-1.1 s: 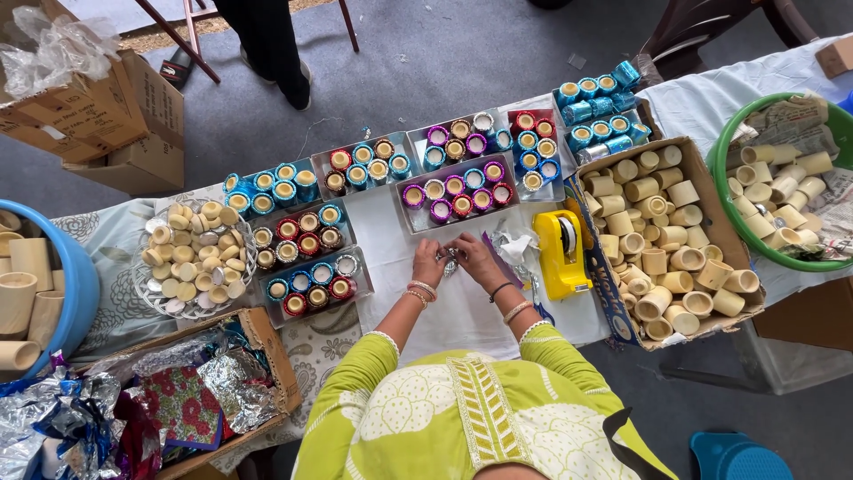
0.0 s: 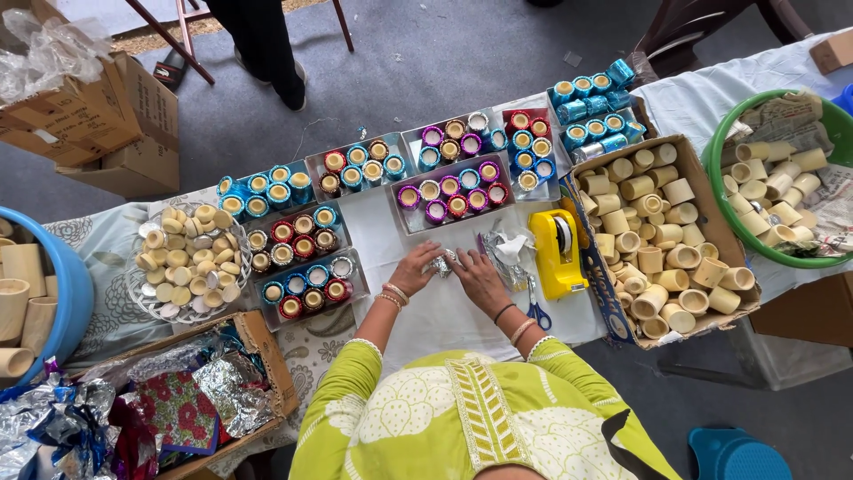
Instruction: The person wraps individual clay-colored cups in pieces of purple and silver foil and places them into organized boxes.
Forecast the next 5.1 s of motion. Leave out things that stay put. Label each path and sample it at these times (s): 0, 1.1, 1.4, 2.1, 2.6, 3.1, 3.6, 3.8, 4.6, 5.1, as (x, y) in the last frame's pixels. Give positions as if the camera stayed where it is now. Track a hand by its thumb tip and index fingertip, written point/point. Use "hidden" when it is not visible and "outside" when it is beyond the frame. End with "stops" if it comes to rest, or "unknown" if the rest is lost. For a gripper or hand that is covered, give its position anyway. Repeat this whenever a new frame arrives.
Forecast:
right hand: (464, 272)/(447, 253) (450, 257)/(447, 245) (449, 254)/(448, 249) (454, 271)/(448, 253) (453, 271)/(448, 254) (481, 275)/(475, 262) (596, 271)/(597, 266) (578, 269)/(583, 267) (581, 285)/(585, 286) (507, 291)/(512, 286)

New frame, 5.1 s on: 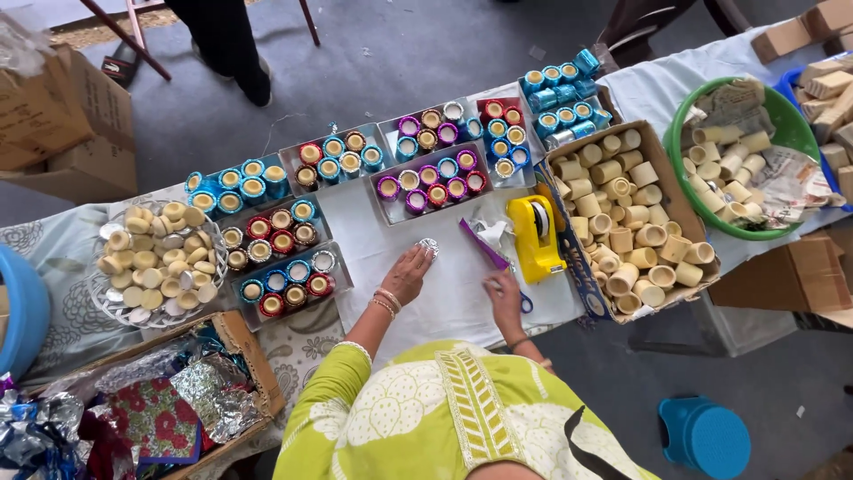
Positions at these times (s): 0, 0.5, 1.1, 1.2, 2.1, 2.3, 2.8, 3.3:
left hand: (416, 271)/(431, 250) (414, 270)/(430, 252) (415, 271)/(431, 253) (416, 271)/(431, 254) (418, 275)/(428, 253) (411, 264)/(412, 240) (419, 259)/(428, 244) (423, 258)/(424, 242)
right hand: (484, 283)/(489, 278) (426, 246)/(426, 241) (423, 247)/(425, 240) (423, 246)/(426, 229) (429, 241)/(443, 231) (451, 236)/(447, 243) (457, 250)/(456, 246) (577, 264)/(576, 261)

